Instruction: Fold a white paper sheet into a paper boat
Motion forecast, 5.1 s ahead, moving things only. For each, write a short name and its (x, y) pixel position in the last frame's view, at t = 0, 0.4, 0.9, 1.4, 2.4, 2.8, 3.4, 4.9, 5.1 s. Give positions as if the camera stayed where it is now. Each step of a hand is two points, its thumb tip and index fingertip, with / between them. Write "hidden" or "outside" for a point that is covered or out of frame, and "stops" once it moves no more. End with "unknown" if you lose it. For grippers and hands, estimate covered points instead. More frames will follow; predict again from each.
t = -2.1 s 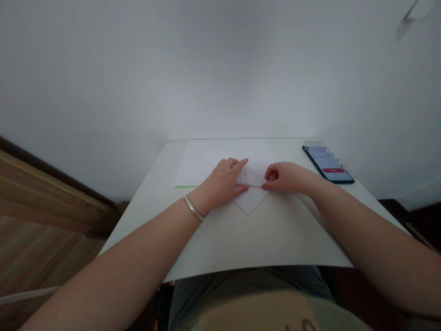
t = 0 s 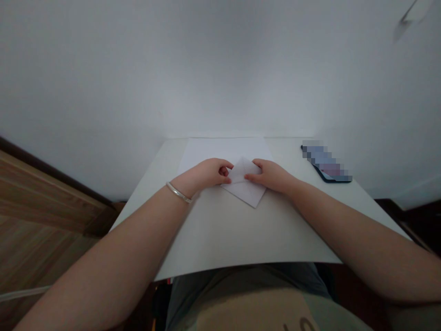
left hand: (230, 181)/(233, 170) (228, 182)/(232, 173) (239, 179)/(246, 161) (242, 181)/(245, 164) (237, 175)/(245, 163) (239, 177)/(245, 164) (235, 182)/(241, 167) (234, 178)/(245, 168) (237, 177)/(246, 169)
right hand: (245, 177)/(250, 171) (245, 173)/(250, 171) (245, 173)/(242, 161) (248, 172)/(245, 166) (238, 177)/(249, 167) (248, 180)/(256, 169) (266, 181)/(273, 178) (264, 178)/(271, 176) (252, 178)/(264, 172)

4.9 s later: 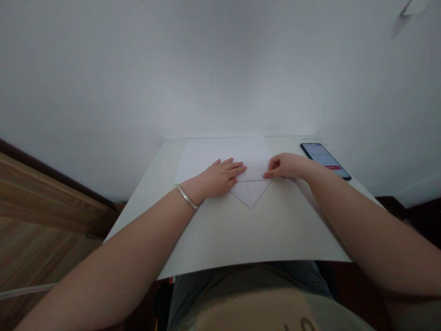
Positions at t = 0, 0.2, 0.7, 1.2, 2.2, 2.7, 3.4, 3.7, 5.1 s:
folded white paper: (246, 181) (246, 181) (245, 183) (245, 181) (248, 182) (245, 180) (244, 174) (241, 166) (237, 164)
left hand: (236, 179)/(246, 168) (238, 177)/(246, 169) (240, 174)/(245, 169) (245, 178)/(243, 170) (223, 180)/(234, 171) (233, 179)/(231, 169) (234, 165)/(234, 157) (232, 157)/(230, 145) (223, 159)/(222, 143)
right hand: (265, 178)/(272, 175) (253, 178)/(265, 171) (241, 178)/(254, 170) (249, 180)/(255, 175) (274, 181)/(274, 181) (271, 180)/(272, 180) (254, 173)/(256, 165) (256, 165)/(256, 154) (253, 176)/(252, 163)

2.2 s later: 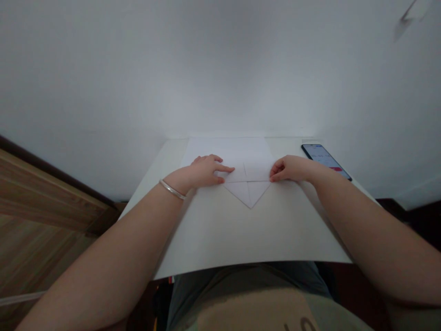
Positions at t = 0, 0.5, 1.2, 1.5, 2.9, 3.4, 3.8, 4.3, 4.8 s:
folded white paper: (246, 181) (243, 179) (242, 173) (239, 165) (235, 164) (244, 174) (245, 177) stops
left hand: (221, 179)/(232, 171) (231, 178)/(229, 168) (232, 164)/(232, 156) (230, 156)/(228, 144) (221, 158)/(220, 142) (234, 161)/(234, 146) (229, 169)/(237, 166) (237, 199)/(247, 170) (232, 181)/(248, 173)
right hand: (272, 180)/(273, 181) (269, 180)/(271, 179) (252, 172)/(255, 165) (254, 165)/(254, 154) (250, 175)/(250, 162) (254, 165)/(253, 158) (257, 169)/(255, 168) (261, 167)/(255, 166) (257, 168)/(253, 169)

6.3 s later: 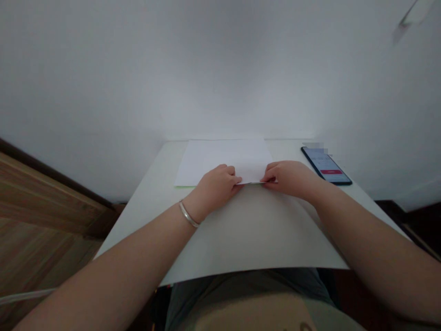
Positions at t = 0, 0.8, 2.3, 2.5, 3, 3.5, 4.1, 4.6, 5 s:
left hand: (240, 186)/(239, 185) (240, 186)/(231, 190) (234, 182)/(225, 185) (232, 182)/(225, 185) (228, 184)/(225, 184) (224, 184)/(222, 187) (224, 184)/(220, 187) (222, 186)/(219, 188) (218, 185)/(217, 180)
right hand: (267, 183)/(263, 186) (252, 184)/(252, 188) (246, 176)/(252, 181) stops

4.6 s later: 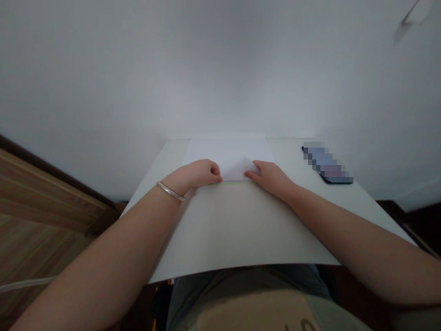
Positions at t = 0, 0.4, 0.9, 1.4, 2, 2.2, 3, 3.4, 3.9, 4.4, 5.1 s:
left hand: (219, 181)/(216, 183) (215, 180)/(215, 175) (232, 172)/(235, 155) (230, 170)/(235, 155) (236, 178)/(247, 159) (237, 177)/(246, 161) (241, 173)/(245, 161) (244, 174)/(247, 162) (245, 175)/(245, 162) (246, 174)/(245, 160) (246, 175)/(249, 163)
right hand: (246, 173)/(251, 174) (246, 173)/(252, 174) (242, 169)/(249, 172) (243, 170)/(245, 162) (240, 170)/(243, 157) (242, 173)/(247, 158) (246, 173)/(251, 168) (248, 176)/(255, 170) (254, 177)/(259, 173) (255, 177)/(259, 176) (259, 177)/(266, 177)

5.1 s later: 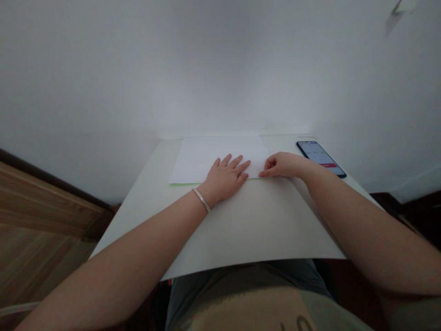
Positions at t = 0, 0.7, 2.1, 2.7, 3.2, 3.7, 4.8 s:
left hand: (248, 174)/(250, 162) (248, 175)/(250, 162) (229, 176)/(236, 165) (231, 176)/(237, 167) (235, 177)/(237, 166) (227, 178)/(234, 170) (236, 176)/(235, 166)
right hand: (260, 176)/(267, 176) (266, 178)/(270, 177) (264, 179)/(268, 177) (243, 178)/(255, 175) (251, 178)/(259, 174) (268, 180)/(272, 178) (257, 174)/(262, 171)

